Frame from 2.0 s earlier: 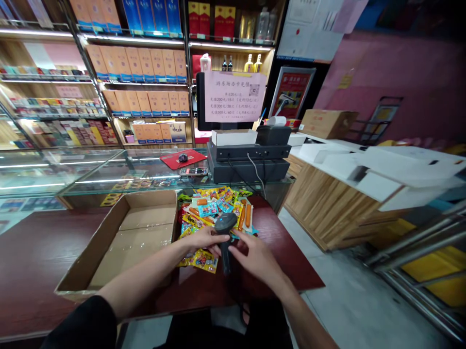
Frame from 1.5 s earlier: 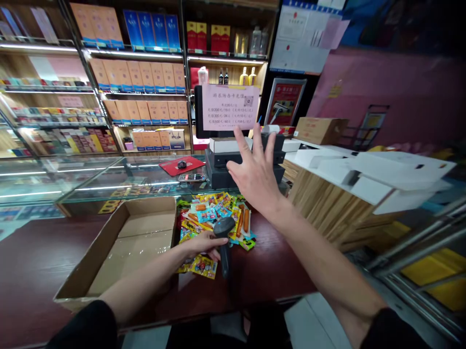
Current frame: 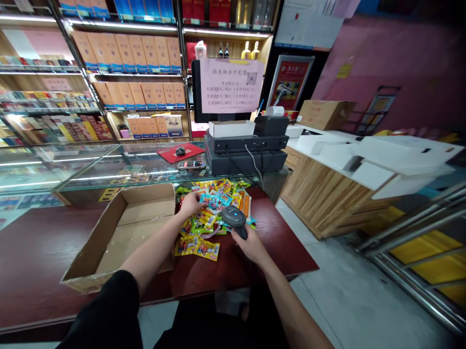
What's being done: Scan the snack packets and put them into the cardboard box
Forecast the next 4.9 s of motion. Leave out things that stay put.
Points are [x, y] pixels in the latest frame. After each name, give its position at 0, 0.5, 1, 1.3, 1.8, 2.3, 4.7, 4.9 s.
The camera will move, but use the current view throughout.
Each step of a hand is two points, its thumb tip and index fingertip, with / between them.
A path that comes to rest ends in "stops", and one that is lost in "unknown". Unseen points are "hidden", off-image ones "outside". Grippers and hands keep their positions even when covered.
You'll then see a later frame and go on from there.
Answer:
gray handheld barcode scanner: [234, 221] [225, 216] [227, 215] [225, 215] [217, 214] [245, 213] [223, 222] [223, 222]
blue snack packet: [208, 200] [205, 187] [205, 188] [201, 187] [137, 231] stops
blue snack packet: hidden hidden hidden hidden hidden [224, 199] [199, 199] [181, 187]
left hand: [210, 205]/[200, 202] [207, 191]/[204, 187] [208, 190]/[205, 187] [202, 186]/[198, 184] [149, 186]/[147, 183] [220, 194]/[220, 192] [201, 198]/[197, 196] [183, 188]/[178, 188]
right hand: [233, 231]/[233, 227] [222, 228]/[223, 224] [221, 225]/[223, 223] [220, 224]/[222, 225] [211, 224]/[212, 227] [239, 222]/[242, 223] [218, 231]/[220, 229] [218, 231]/[221, 232]

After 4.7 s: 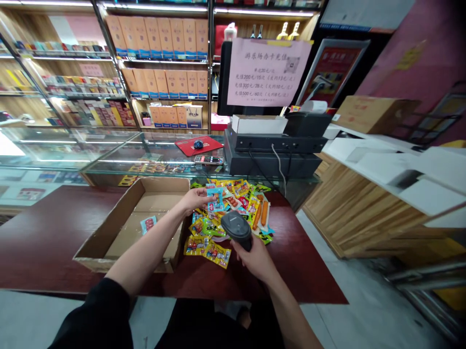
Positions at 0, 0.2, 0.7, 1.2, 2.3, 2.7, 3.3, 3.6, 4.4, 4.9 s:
gray handheld barcode scanner: [238, 230] [238, 229] [238, 227] [252, 229] [225, 194] [229, 194] [230, 194] [230, 193] [239, 187] [244, 187]
blue snack packet: [214, 200] [197, 185] [170, 210] stops
green snack packet: hidden hidden hidden hidden [205, 175] [205, 181] [208, 182] [208, 182] [166, 181] [160, 205]
left hand: [217, 200]/[212, 196] [199, 187]/[194, 185] [183, 191]/[181, 188] [224, 200]/[228, 187] [212, 180]/[206, 176] [209, 180]/[202, 180] [210, 180]/[202, 179] [211, 180]/[203, 179] [171, 180]/[163, 179] [208, 186]/[202, 184]
right hand: [232, 240]/[234, 236] [231, 239]/[235, 240] [232, 238]/[236, 240] [247, 239]/[247, 234] [224, 205]/[222, 197] [226, 203]/[224, 197] [228, 202]/[227, 198] [228, 202]/[227, 199] [235, 197]/[235, 193] [240, 196]/[238, 190]

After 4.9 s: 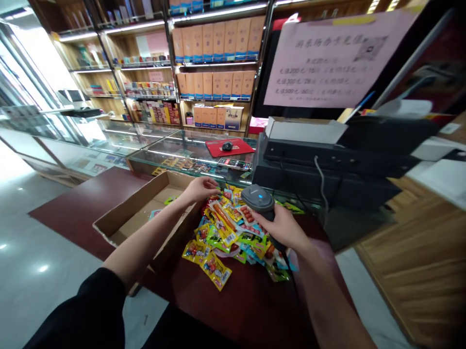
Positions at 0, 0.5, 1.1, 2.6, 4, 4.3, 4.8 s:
gray handheld barcode scanner: [260, 203] [263, 204] [256, 209] [244, 214] [248, 212] stops
small yellow snack packet: hidden hidden [223, 204] [217, 190] [165, 210] stops
right hand: [253, 212]/[253, 204] [259, 216]/[258, 206] [253, 220]/[253, 211] [241, 226]/[237, 214] [246, 225]/[244, 216] stops

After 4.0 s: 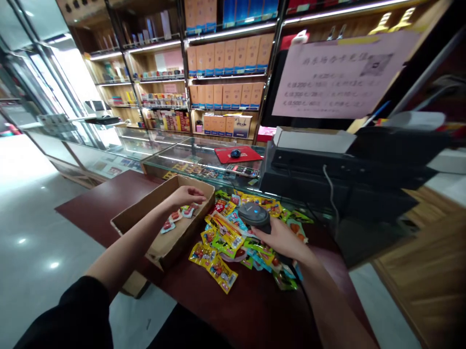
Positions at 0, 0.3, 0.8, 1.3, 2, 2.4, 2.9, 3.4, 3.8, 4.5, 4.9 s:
gray handheld barcode scanner: [256, 217] [261, 215] [259, 216] [260, 216] [260, 217] [259, 216] [260, 216] [258, 216] [255, 219] [277, 211] [270, 213]
long yellow sausage packet: [226, 227] [226, 227] [231, 226] [232, 215] [230, 203] [230, 203] [231, 204] [223, 196] [174, 226] stops
left hand: [207, 200]/[203, 197] [241, 211]/[237, 208] [230, 229]/[231, 222] [228, 222]/[226, 218] [227, 207]/[226, 205] [226, 208]/[225, 205] [226, 208]/[225, 205] [215, 200]/[213, 197] [190, 198]/[187, 193] [247, 223]/[261, 218] [248, 224]/[256, 222]
right hand: [253, 229]/[251, 221] [258, 227]/[256, 217] [256, 229]/[254, 219] [257, 228]/[255, 219] [257, 229]/[256, 221] [256, 229]/[254, 220] [257, 228]/[256, 219] [256, 230]/[255, 219] [253, 231]/[250, 220] [273, 221]/[271, 212] [268, 224]/[265, 216]

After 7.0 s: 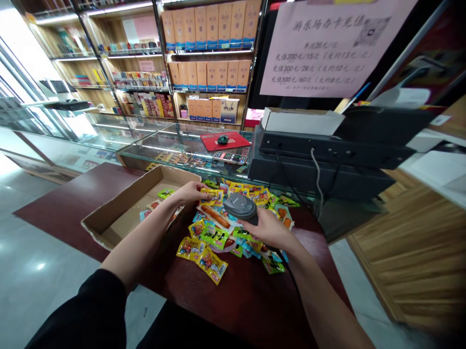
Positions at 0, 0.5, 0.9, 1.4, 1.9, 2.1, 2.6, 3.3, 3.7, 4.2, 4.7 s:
gray handheld barcode scanner: [242, 208] [242, 207] [248, 205] [267, 201] [275, 200] [276, 199] [266, 204] [247, 211] [247, 210] [247, 210] [244, 212]
small yellow snack packet: [212, 196] [199, 186] [165, 217] stops
small yellow snack packet: hidden hidden hidden hidden [247, 194] [246, 193] [237, 191] [220, 195] [220, 195] [220, 196] [218, 190]
left hand: [212, 199]/[211, 195] [199, 188]/[198, 185] [160, 186]/[159, 186] [217, 193]/[214, 191] [243, 198]/[243, 193] [243, 195]/[246, 190] [234, 194]/[234, 188] [220, 194]/[211, 189] [221, 195]/[212, 190] [221, 195]/[212, 190] [218, 189]/[207, 184]
right hand: [241, 221]/[236, 212] [241, 220]/[239, 213] [246, 217]/[247, 212] [261, 212]/[259, 201] [272, 211]/[267, 200] [274, 211]/[269, 200] [263, 217]/[258, 205] [245, 223]/[243, 214] stops

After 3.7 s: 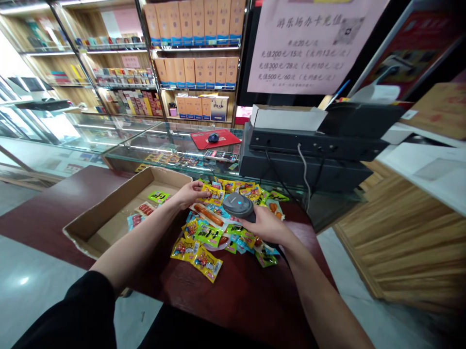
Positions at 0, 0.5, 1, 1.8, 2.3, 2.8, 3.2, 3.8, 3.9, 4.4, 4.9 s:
gray handheld barcode scanner: [240, 207] [240, 207] [236, 209] [235, 210] [251, 202] [256, 200] [254, 200] [246, 204] stops
small yellow snack packet: [213, 194] [212, 194] [211, 189] [143, 212] stops
blue snack packet: hidden hidden hidden hidden [240, 219] [242, 219] [235, 207] [219, 190] stops
left hand: [213, 194]/[204, 189] [213, 194]/[204, 189] [210, 188]/[199, 183] [166, 185]/[159, 186] [225, 191]/[217, 189] [239, 230]/[242, 218] [236, 209]/[232, 208] [222, 192]/[218, 190] [221, 190]/[215, 187] stops
right hand: [238, 219]/[236, 212] [238, 220]/[236, 210] [236, 221]/[233, 212] [234, 224]/[232, 213] [250, 216]/[246, 206] [254, 212]/[251, 203] [253, 214]/[250, 204] [247, 217]/[246, 212] stops

